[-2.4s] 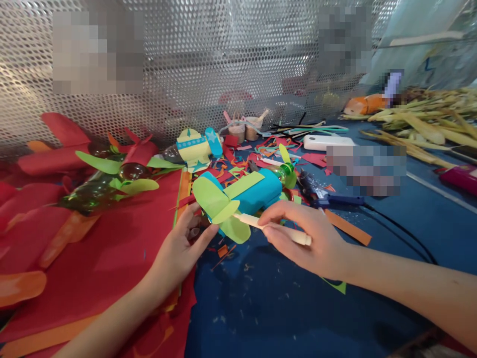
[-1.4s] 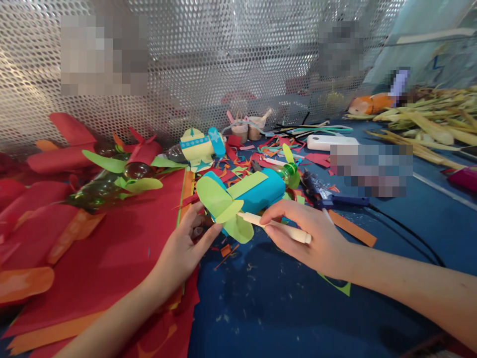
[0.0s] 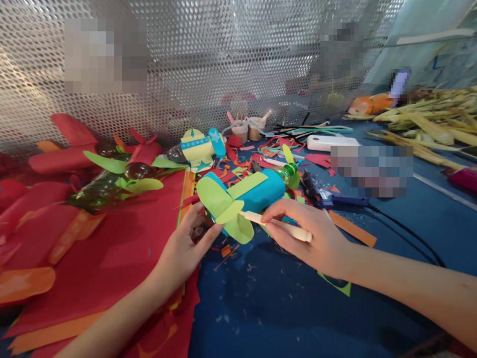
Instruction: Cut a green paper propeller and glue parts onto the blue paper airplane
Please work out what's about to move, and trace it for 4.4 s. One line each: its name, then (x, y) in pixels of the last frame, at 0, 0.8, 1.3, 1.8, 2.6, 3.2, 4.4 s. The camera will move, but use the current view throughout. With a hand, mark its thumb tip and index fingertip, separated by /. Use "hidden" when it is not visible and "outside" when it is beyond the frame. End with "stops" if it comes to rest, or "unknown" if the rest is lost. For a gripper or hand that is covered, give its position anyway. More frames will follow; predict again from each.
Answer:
cream marker pen: (275, 225) (274, 226) (275, 226) (275, 227) (276, 226) (272, 234) (270, 234)
right hand: (270, 226)/(267, 229) (268, 227)/(265, 230) (268, 227)/(265, 229) (269, 229)/(266, 232) (270, 227)/(267, 232) (266, 235)/(262, 238) (265, 236)/(262, 239)

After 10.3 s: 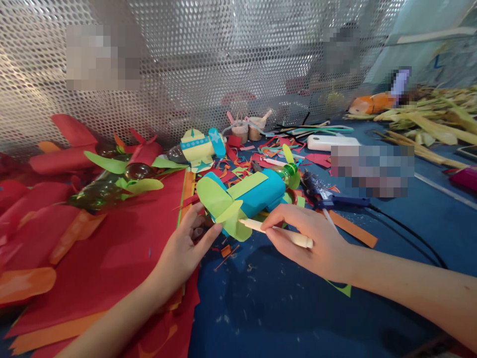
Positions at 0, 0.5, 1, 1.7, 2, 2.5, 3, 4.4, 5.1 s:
blue and green paper airplane: (245, 195) (245, 195) (250, 205) (252, 200) (246, 197) (255, 211) (259, 231) (259, 229) (258, 227)
cream marker pen: (277, 232) (277, 230) (305, 207) (322, 181) (317, 189) (309, 222) (313, 236) (307, 237) (315, 231)
left hand: (221, 223)/(213, 206) (220, 223)/(213, 206) (231, 242)/(226, 219) (228, 240)/(222, 215) (218, 226)/(210, 208) (226, 249)/(225, 224) (228, 266)/(236, 248) (229, 262)/(235, 242) (226, 262)/(232, 240)
right hand: (270, 231)/(269, 238) (269, 231)/(268, 237) (289, 204)/(290, 208) (324, 167)/(313, 176) (300, 184)/(301, 181) (282, 210)/(282, 214) (283, 226)/(302, 235) (277, 232)/(296, 240) (286, 221)/(304, 231)

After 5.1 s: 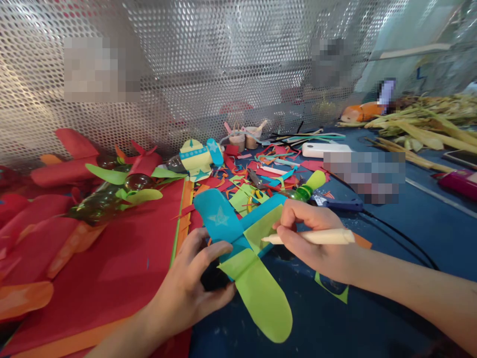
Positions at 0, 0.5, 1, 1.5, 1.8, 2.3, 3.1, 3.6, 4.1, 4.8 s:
cream marker pen: (308, 238) (304, 236) (300, 237) (296, 238) (306, 228) (310, 222) (303, 227) (310, 223) (309, 219) (322, 209)
left hand: (224, 271)/(230, 249) (226, 271)/(231, 249) (227, 271)/(231, 248) (225, 271)/(229, 248) (222, 269)/(224, 241) (223, 269)/(225, 241) (223, 268)/(227, 242) (224, 269)/(226, 243) (223, 268)/(227, 242) (224, 268)/(225, 239)
right hand: (281, 229)/(298, 238) (277, 228)/(293, 235) (272, 232)/(290, 238) (269, 235)/(286, 240) (280, 216)/(283, 224) (277, 211)/(296, 220) (271, 222)/(293, 229) (281, 216)/(303, 224) (279, 209)/(296, 219) (292, 191)/(293, 210)

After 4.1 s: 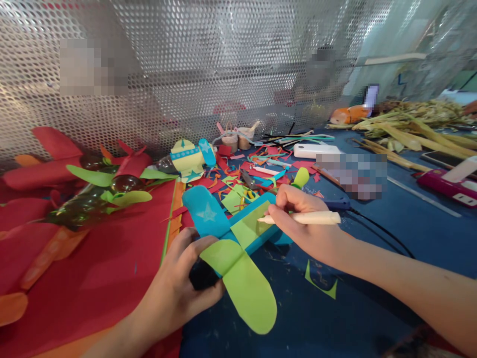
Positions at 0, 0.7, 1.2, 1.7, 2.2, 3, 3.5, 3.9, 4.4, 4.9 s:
cream marker pen: (299, 219) (311, 209) (307, 206) (301, 210) (303, 211) (305, 208) (314, 210) (297, 242) (288, 236) (289, 235)
right hand: (270, 209)/(287, 219) (282, 192)/(283, 210) (274, 197)/(293, 208) (268, 203)/(286, 214) (271, 207)/(292, 216) (271, 200)/(288, 209) (273, 205)/(288, 213) (265, 234)/(279, 240) (262, 232)/(278, 238) (266, 229)/(282, 237)

